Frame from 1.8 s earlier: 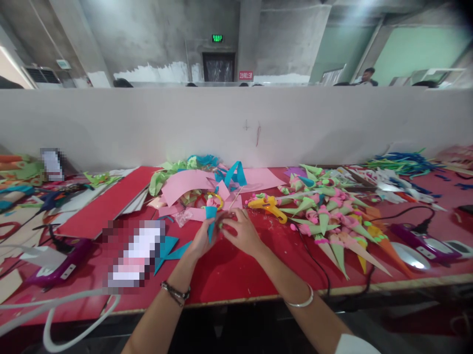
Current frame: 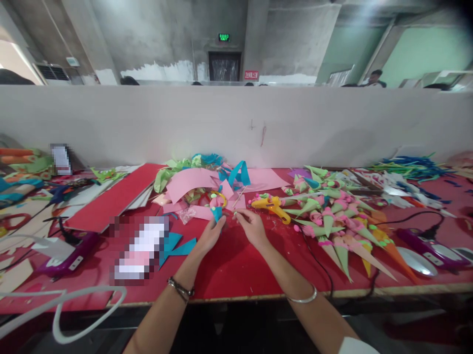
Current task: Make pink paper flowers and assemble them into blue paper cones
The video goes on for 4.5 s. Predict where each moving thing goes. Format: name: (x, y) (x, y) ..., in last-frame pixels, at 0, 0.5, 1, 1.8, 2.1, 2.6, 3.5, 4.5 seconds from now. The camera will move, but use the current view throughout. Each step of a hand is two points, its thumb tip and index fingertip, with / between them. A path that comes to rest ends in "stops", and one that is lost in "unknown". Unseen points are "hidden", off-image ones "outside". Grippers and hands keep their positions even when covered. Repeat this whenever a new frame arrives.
blue paper cone with pink flower: hidden (219, 213) (221, 213) (224, 218) (225, 219) (188, 218) (227, 218) (226, 216)

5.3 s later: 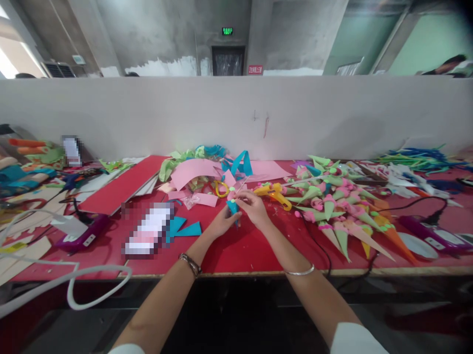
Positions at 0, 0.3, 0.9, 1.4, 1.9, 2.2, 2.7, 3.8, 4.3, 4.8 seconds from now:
blue paper cone with pink flower: (233, 206) (232, 205) (232, 206) (221, 196) (222, 196) (222, 194) (222, 195) (213, 194) (220, 196) (221, 197)
left hand: (243, 212)/(241, 209) (243, 213)/(241, 207) (243, 213)/(240, 212) (226, 190)/(229, 196) (225, 191)/(228, 195) (229, 194)/(231, 196) (233, 198)/(230, 201) (227, 194)/(224, 200) (232, 197)/(231, 202) (234, 199)/(232, 203)
right hand: (237, 199)/(234, 198) (236, 200)/(235, 200) (237, 198)/(234, 198) (229, 208)/(225, 202) (234, 200)/(231, 198) (236, 199)/(233, 194) (235, 199)/(234, 197) (239, 195)/(237, 195) (234, 199)/(235, 195) (236, 198)/(240, 198)

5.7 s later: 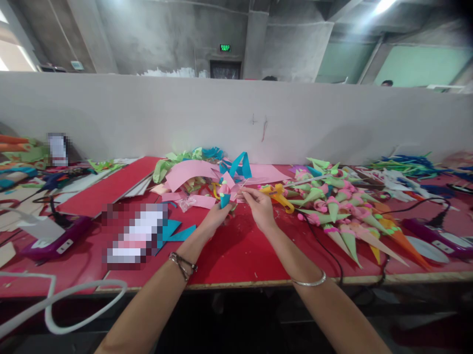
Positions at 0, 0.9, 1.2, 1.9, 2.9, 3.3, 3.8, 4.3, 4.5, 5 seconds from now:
blue paper cone with pink flower: (225, 199) (229, 202) (230, 203) (232, 203) (234, 205) (220, 196) (214, 193) (219, 196) (218, 196) (214, 200)
left hand: (237, 203)/(234, 211) (239, 208)/(235, 217) (242, 210)/(239, 217) (243, 215)/(238, 221) (245, 213)/(238, 224) (234, 196)/(230, 207) (231, 194)/(230, 202) (234, 198)/(230, 206) (234, 197)/(230, 205) (220, 203)/(218, 201)
right hand: (244, 193)/(241, 190) (240, 196)/(237, 191) (236, 199)/(233, 198) (236, 199)/(241, 194) (233, 200)/(233, 192) (234, 202)/(231, 199) (249, 191)/(246, 193) (234, 202)/(235, 204) (235, 200)/(238, 201) (236, 198)/(238, 198)

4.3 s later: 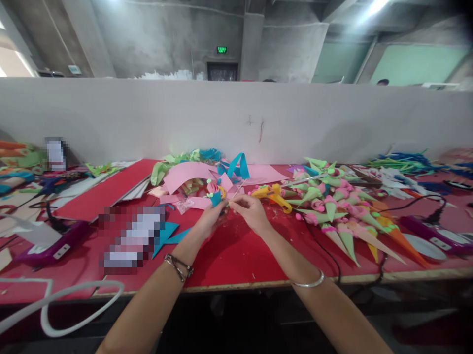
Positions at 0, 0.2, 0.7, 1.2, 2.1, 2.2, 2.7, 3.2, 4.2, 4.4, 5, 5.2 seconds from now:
blue paper cone with pink flower: (216, 198) (215, 198) (211, 201) (184, 207) (228, 199) (227, 199) (229, 199) (230, 202) (232, 205) stops
left hand: (231, 199)/(227, 207) (231, 199)/(227, 207) (217, 205)/(215, 203) (182, 213)/(176, 215) (241, 203)/(237, 212) (241, 203)/(238, 212) (241, 205)/(236, 215) (241, 205)/(236, 217) (244, 211)/(239, 217) (242, 210)/(239, 213) (241, 213)/(239, 212) (239, 212)/(240, 209)
right hand: (231, 203)/(231, 205) (232, 202)/(235, 202) (233, 199)/(235, 199) (236, 198)/(232, 194) (239, 195)/(240, 195) (241, 193)/(241, 197) (240, 194)/(238, 192) (234, 200)/(235, 199) (234, 200)/(236, 189) (232, 201)/(233, 187) (231, 203)/(233, 191) (229, 206)/(229, 194)

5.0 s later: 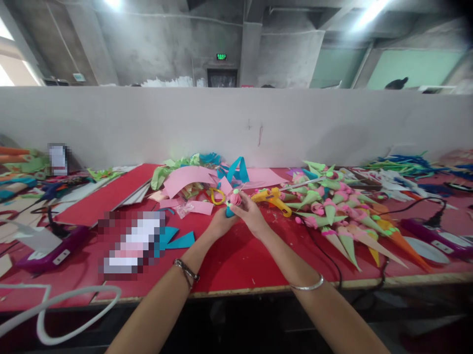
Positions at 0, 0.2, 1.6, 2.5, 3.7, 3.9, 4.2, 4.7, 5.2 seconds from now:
blue paper cone with pink flower: (231, 207) (233, 208) (220, 201) (220, 202) (227, 205) stops
left hand: (241, 217)/(239, 216) (239, 217)/(239, 213) (234, 199)/(231, 211) (235, 201)/(230, 210) (241, 208)/(237, 216) (241, 207)/(236, 215) (241, 208)/(236, 216) stops
right hand: (230, 207)/(232, 195) (228, 211)/(228, 198) (233, 205)/(232, 207) (237, 200)/(239, 201) (240, 198)/(239, 195) (241, 198)/(237, 196) (238, 201)/(233, 198) (234, 203)/(230, 201) (233, 202)/(235, 191)

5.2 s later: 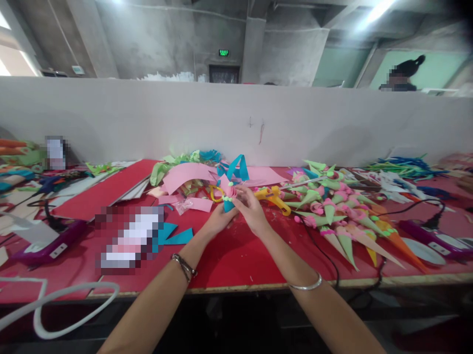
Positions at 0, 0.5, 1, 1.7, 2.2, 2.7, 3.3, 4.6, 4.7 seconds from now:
blue paper cone with pink flower: (228, 203) (218, 197) (223, 199) (218, 197) (218, 197) (225, 200) (227, 201) (222, 196) (215, 194)
left hand: (244, 207)/(235, 217) (231, 194)/(226, 209) (236, 198)/(231, 209) (231, 195)/(228, 204) (232, 196)/(230, 205) (237, 201)/(228, 211) (240, 204)/(230, 214) (233, 195)/(228, 205) (225, 195)/(221, 201)
right hand: (233, 199)/(235, 188) (233, 200)/(229, 196) (237, 198)/(234, 200) (236, 198)/(237, 197) (236, 198)/(235, 194) (235, 199)/(233, 196) (233, 202)/(235, 197) (233, 201)/(231, 195) (234, 200)/(232, 192)

